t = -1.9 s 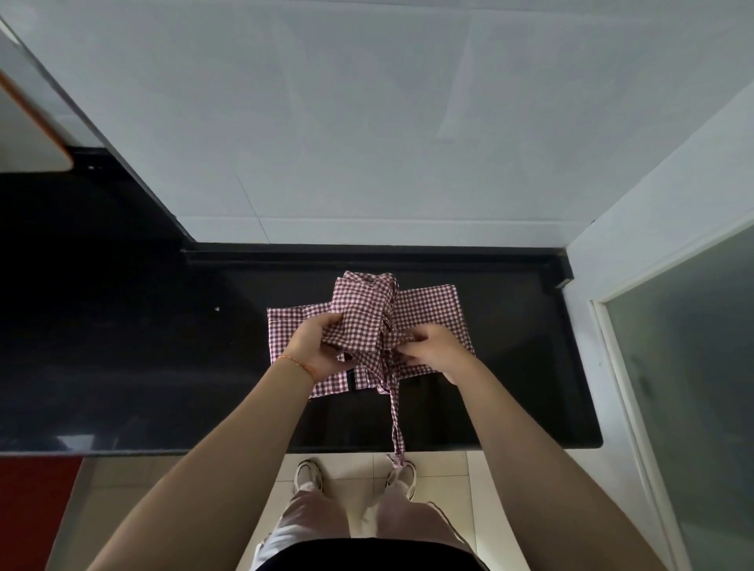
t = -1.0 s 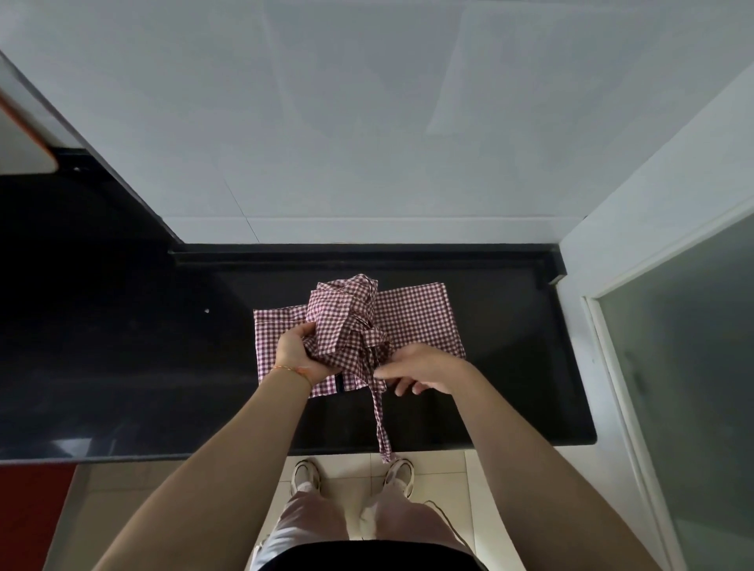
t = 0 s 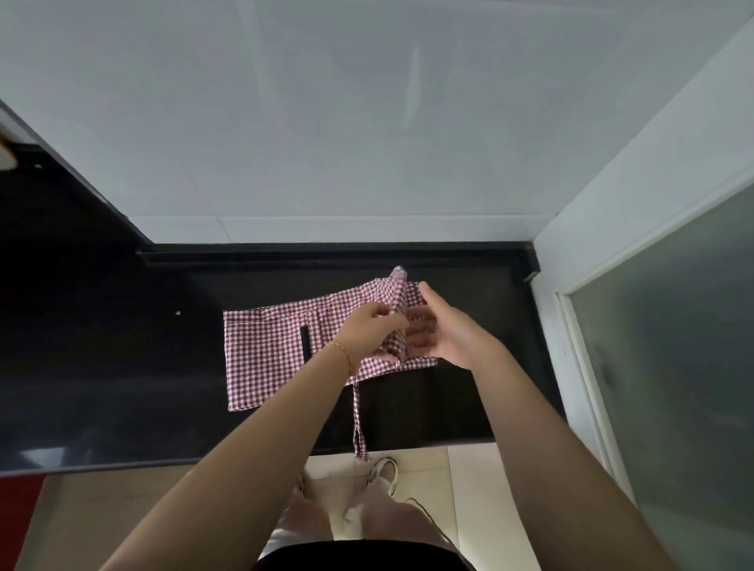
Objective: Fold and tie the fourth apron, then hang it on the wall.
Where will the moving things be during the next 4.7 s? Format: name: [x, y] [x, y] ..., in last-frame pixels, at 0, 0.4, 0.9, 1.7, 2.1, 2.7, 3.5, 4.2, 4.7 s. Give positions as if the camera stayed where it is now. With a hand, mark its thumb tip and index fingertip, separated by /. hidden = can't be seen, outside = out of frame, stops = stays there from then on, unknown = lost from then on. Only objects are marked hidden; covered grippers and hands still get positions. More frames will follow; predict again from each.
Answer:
maroon small-check apron with daisy: [330, 339] [331, 341] [326, 345] [324, 342] [361, 326] [370, 317] [354, 332] [354, 329] [347, 332]
left hand: [406, 321]/[401, 320] [379, 331]/[356, 294] [372, 336]/[367, 303] [372, 336]/[360, 304] [407, 324]/[397, 292] [317, 318]/[330, 305] [310, 321]/[306, 318] [373, 361]/[349, 304] [337, 338]/[338, 342]
right hand: [415, 289]/[403, 314] [409, 317]/[410, 315] [398, 320]/[411, 322] [379, 307]/[392, 290] [426, 302]/[431, 300] [342, 314]/[353, 293] [374, 313]/[398, 315] [364, 337]/[384, 315] [343, 347]/[353, 331]

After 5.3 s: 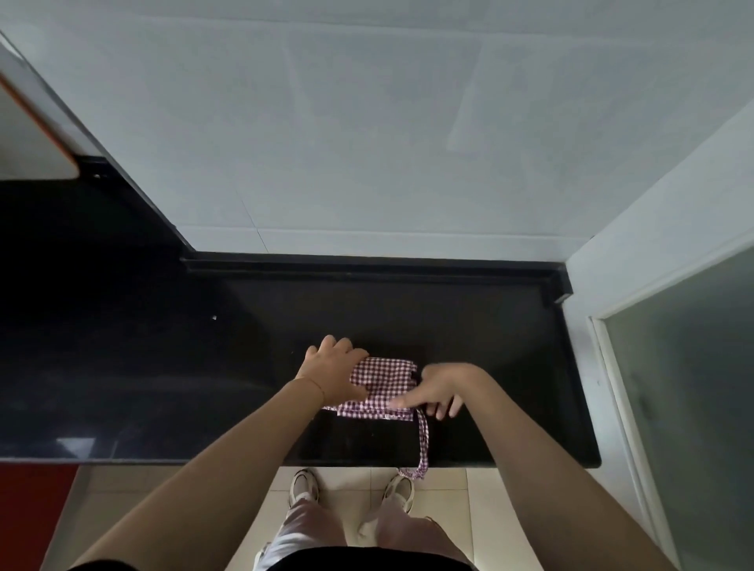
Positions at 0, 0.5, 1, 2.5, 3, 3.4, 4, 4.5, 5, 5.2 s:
maroon small-check apron with daisy: [375, 387] [363, 395] [368, 330] [414, 204] [422, 223] [428, 229] [402, 355] stops
left hand: [364, 389]/[366, 350] [371, 397]/[361, 372] [379, 340]/[376, 312] [432, 187]/[435, 186] [440, 207]/[449, 203] [451, 212]/[432, 216] [390, 342]/[384, 361] [400, 352]/[366, 346] stops
right hand: [391, 403]/[416, 388] [412, 370]/[410, 363] [424, 307]/[428, 310] [443, 199]/[441, 202] [442, 209]/[434, 213] [420, 232]/[432, 202] [394, 353]/[401, 348] [437, 315]/[414, 286] [442, 318]/[454, 337] [464, 332]/[467, 348]

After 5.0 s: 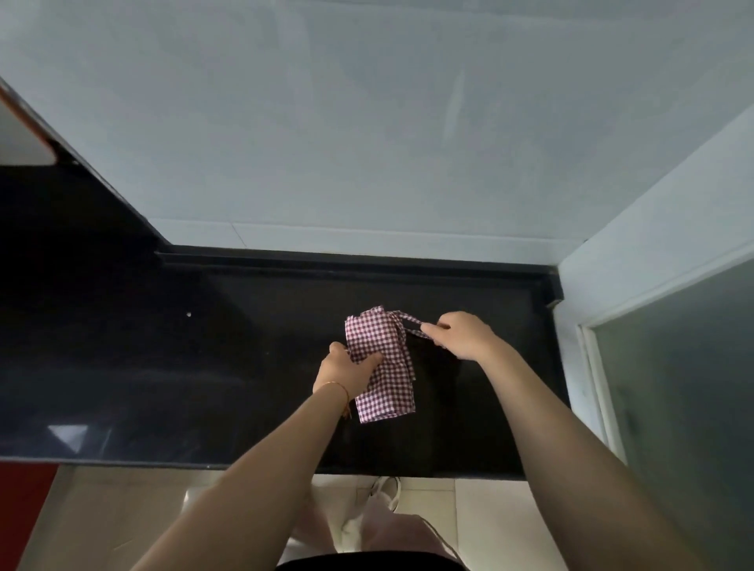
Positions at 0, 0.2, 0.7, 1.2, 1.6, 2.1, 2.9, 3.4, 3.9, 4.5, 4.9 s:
maroon small-check apron with daisy: [381, 365] [380, 363] [381, 361] [381, 361] [382, 361] [379, 356] [386, 335] [386, 373] [375, 374] [381, 373] [384, 369]
left hand: [377, 354]/[347, 351] [378, 351]/[346, 348] [367, 341]/[364, 352] [362, 363]/[366, 366] [366, 375]/[363, 371] [361, 354]/[360, 363] [370, 343]/[377, 347] [346, 367]/[338, 384] [388, 362]/[384, 377] [396, 356]/[388, 376] [389, 336]/[400, 337]
right hand: [425, 321]/[436, 342] [447, 338]/[449, 354] [383, 369]/[374, 366] [377, 379]/[387, 381] [385, 365]/[412, 351] [380, 366]/[389, 360] [417, 342]/[426, 350] [386, 364]/[401, 366] [387, 372]/[398, 381] [392, 344]/[402, 362] [399, 345]/[400, 360]

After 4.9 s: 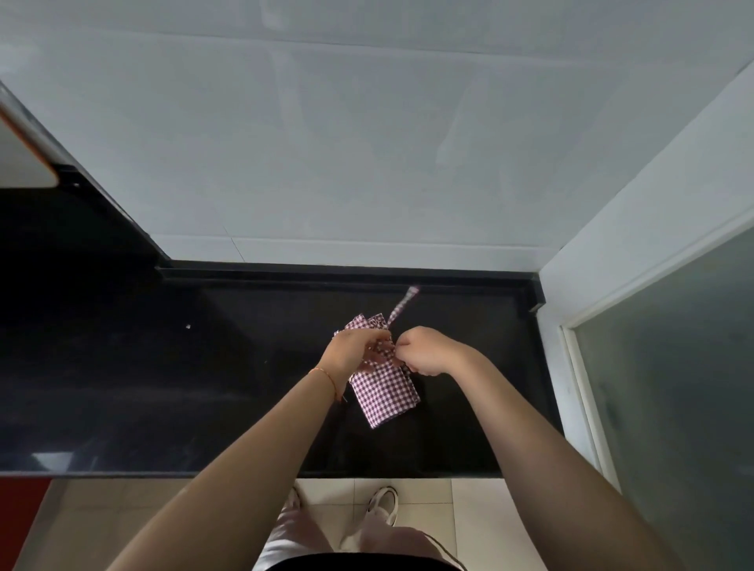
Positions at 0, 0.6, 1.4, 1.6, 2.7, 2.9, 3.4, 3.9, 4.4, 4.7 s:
maroon small-check apron with daisy: [378, 371] [376, 375] [377, 375] [374, 377] [370, 380] [372, 380] [378, 379] [378, 386] [370, 368] [362, 370]
left hand: [383, 339]/[393, 341] [404, 341]/[383, 370] [385, 345]/[383, 361] [388, 351]/[387, 364] [389, 359]/[391, 356] [378, 360]/[380, 360] [357, 368]/[361, 370] [382, 364]/[378, 367] [374, 355]/[374, 367] [362, 358]/[375, 352]
right hand: [392, 348]/[394, 362] [395, 352]/[388, 350] [387, 360]/[392, 351] [377, 358]/[381, 353] [384, 361]/[382, 364] [397, 365]/[397, 372] [405, 371]/[417, 368] [386, 361]/[385, 349] [392, 362]/[388, 365] [384, 362]/[376, 360]

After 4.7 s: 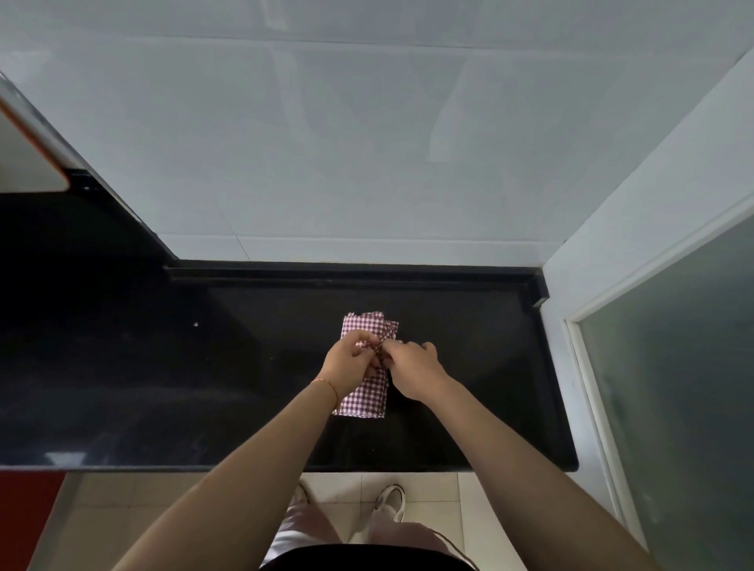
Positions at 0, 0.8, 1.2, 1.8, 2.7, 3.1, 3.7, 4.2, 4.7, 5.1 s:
left hand: [366, 353]/[379, 347] [361, 358]/[358, 372] [369, 350]/[366, 365] [376, 357]/[384, 359] [374, 352]/[373, 364] [375, 350]/[382, 360] [375, 348]/[376, 360] [381, 351]/[374, 344] stops
right hand: [388, 357]/[380, 356] [390, 354]/[392, 357] [382, 358]/[383, 356] [378, 344]/[376, 347] [409, 316]/[405, 316] [382, 341]/[375, 339] [397, 354]/[391, 355] [382, 352]/[382, 354] [377, 356]/[372, 351] [379, 355]/[374, 338]

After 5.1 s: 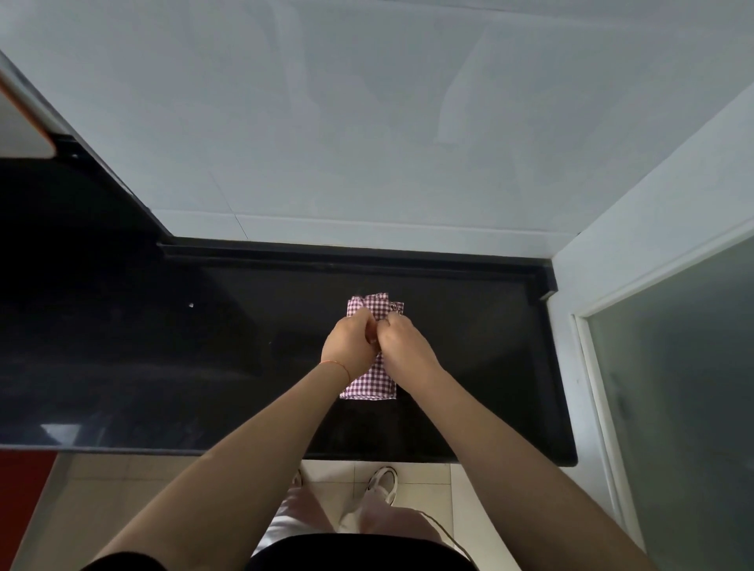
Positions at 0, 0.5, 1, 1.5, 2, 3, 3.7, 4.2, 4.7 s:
maroon small-check apron with daisy: [372, 347] [377, 340] [374, 344] [379, 346] [383, 102] hidden hidden hidden hidden
left hand: [368, 336]/[371, 336] [383, 336]/[377, 337] [363, 349]/[363, 345] [378, 327]/[377, 329] [417, 3]/[427, 11] unknown
right hand: [381, 345]/[376, 326] [386, 339]/[384, 342] [404, 329]/[403, 335] [405, 332]/[406, 332] [422, 37]/[433, 40] unknown

